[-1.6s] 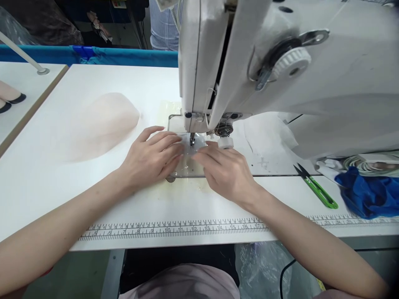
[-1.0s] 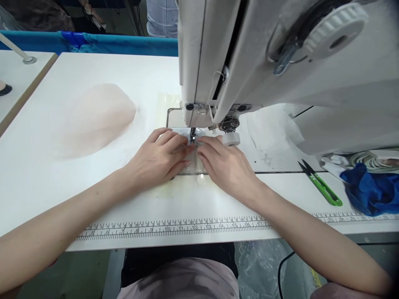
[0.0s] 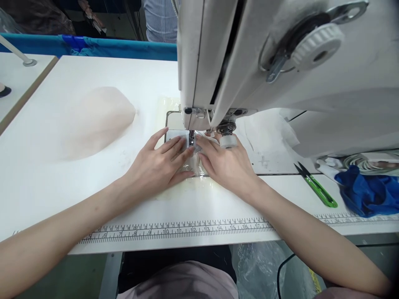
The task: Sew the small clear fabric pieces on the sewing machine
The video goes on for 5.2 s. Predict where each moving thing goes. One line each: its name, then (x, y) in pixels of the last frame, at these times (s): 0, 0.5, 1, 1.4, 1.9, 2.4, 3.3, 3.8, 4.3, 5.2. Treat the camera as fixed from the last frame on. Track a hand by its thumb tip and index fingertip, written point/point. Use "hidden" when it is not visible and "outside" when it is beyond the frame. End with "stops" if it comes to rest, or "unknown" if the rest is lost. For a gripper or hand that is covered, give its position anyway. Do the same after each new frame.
sheer translucent fabric piece: (194, 158) (193, 162) (191, 161) (193, 160) (191, 159) (191, 158) (191, 155) (190, 150) (189, 150) (185, 141)
left hand: (194, 171)/(195, 150) (191, 182)/(194, 162) (186, 172)/(191, 167) (186, 170)/(194, 159) (185, 172)/(193, 162) (184, 164)/(192, 155) (181, 169)/(191, 162) (181, 163)/(193, 154) (182, 164)/(195, 153) (185, 158)/(190, 144)
right hand: (202, 151)/(197, 140) (202, 163)/(198, 160) (196, 175)/(195, 161) (204, 164)/(197, 168) (203, 166)/(195, 170) (203, 159)/(195, 162) (200, 168)/(197, 170) (198, 161)/(194, 161) (202, 156)/(194, 154) (210, 152)/(193, 148)

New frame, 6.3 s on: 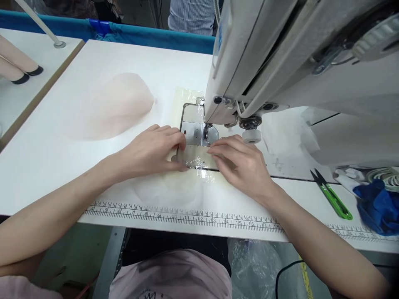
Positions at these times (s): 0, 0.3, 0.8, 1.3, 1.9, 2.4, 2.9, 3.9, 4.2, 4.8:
sheer translucent fabric piece: (195, 151) (198, 161) (196, 157) (196, 158) (194, 165) (193, 166) (193, 164) (193, 167) stops
left hand: (189, 165)/(181, 153) (195, 146)/(188, 151) (203, 162)/(200, 156) (193, 154)/(198, 160) (204, 166)/(198, 163) (202, 157)/(204, 158) (203, 156)/(199, 159) (203, 159)/(200, 163) (200, 161)/(205, 155) (196, 165)/(195, 166)
right hand: (215, 155)/(207, 155) (199, 171)/(202, 166) (204, 167)/(203, 165) (211, 165)/(212, 152) (206, 163)/(208, 163) (207, 161)/(209, 157) (207, 161)/(206, 159) (211, 160)/(205, 162) (213, 170)/(207, 178) (207, 162)/(205, 167)

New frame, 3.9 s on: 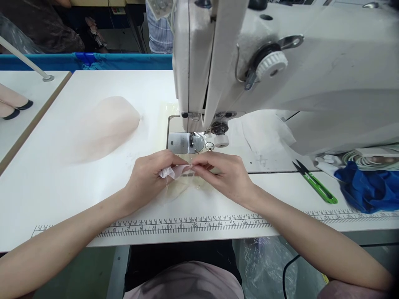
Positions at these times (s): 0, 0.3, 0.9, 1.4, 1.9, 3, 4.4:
sheer translucent fabric piece: (178, 175) (179, 179) (182, 178) (184, 161) (187, 159) (189, 158) (187, 153)
left hand: (187, 167)/(185, 170) (185, 169)/(189, 162) (185, 173)/(184, 174) (184, 173)/(194, 165) (183, 163)/(194, 154) (188, 159)/(195, 151) (192, 151)/(184, 164)
right hand: (194, 166)/(189, 169) (198, 175)/(194, 184) (193, 168)/(192, 173) (197, 155)/(196, 160) (206, 159)/(195, 154) (208, 157)/(197, 149) (200, 146)/(198, 148)

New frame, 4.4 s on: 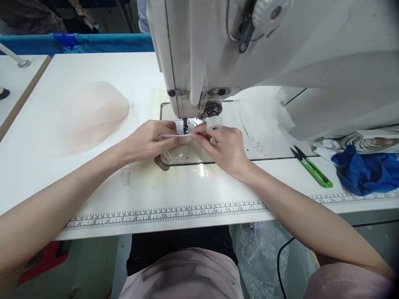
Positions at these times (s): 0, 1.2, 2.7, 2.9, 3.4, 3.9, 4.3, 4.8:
sheer translucent fabric piece: (181, 141) (182, 135) (181, 131) (181, 130) (183, 143) (178, 142) (185, 141) (187, 141)
left hand: (186, 138)/(178, 153) (178, 144)/(189, 137) (175, 144)/(187, 136) (175, 144)/(187, 136) (181, 156)/(174, 144) (165, 140)/(183, 135) (174, 142)/(186, 141) (174, 148)/(190, 140)
right hand: (194, 133)/(192, 136) (199, 138)/(192, 140) (203, 139)/(191, 136) (203, 139)/(191, 137) (207, 141)/(194, 148) (186, 156)/(181, 152) (191, 147)/(196, 148) (193, 141)/(193, 136)

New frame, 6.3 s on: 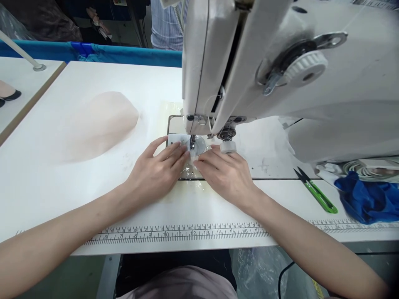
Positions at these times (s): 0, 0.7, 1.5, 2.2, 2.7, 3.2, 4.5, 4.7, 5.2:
sheer translucent fabric piece: (192, 155) (192, 153) (189, 150) (186, 149) (173, 187) (146, 213) (93, 120) (97, 121) (82, 130)
left hand: (179, 164)/(192, 155) (181, 160)/(193, 149) (182, 155)/(193, 144) (183, 156)/(190, 142) (167, 155)/(157, 171) (126, 239)/(129, 246) (94, 92)/(100, 93) (90, 99)/(94, 96) unknown
right hand: (203, 160)/(199, 165) (203, 157)/(198, 159) (197, 160)/(196, 154) (201, 160)/(193, 155) (194, 196)/(185, 169) (178, 180)/(181, 177) (114, 120)/(118, 89) (120, 124)/(124, 97) (135, 150)/(125, 119)

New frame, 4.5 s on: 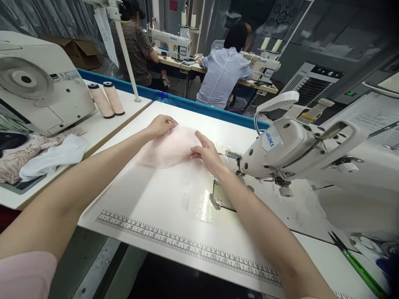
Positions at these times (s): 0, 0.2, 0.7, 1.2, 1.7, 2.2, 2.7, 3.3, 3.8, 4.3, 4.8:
sheer translucent fabric piece: (175, 143) (175, 144) (181, 151) hidden hidden hidden hidden hidden hidden hidden hidden
sheer translucent fabric piece: hidden hidden hidden (300, 198) (317, 217) (327, 229) (303, 267) (255, 237) (243, 216) stops
right hand: (192, 148)/(195, 128) (192, 151)/(194, 133) (204, 174)/(202, 150) (314, 214)/(297, 207) (343, 231)/(334, 232) (340, 243)/(377, 279) (307, 220)/(312, 257) (265, 212)/(268, 231) (245, 201)/(247, 204) (250, 203)/(245, 201) (250, 203)/(246, 201)

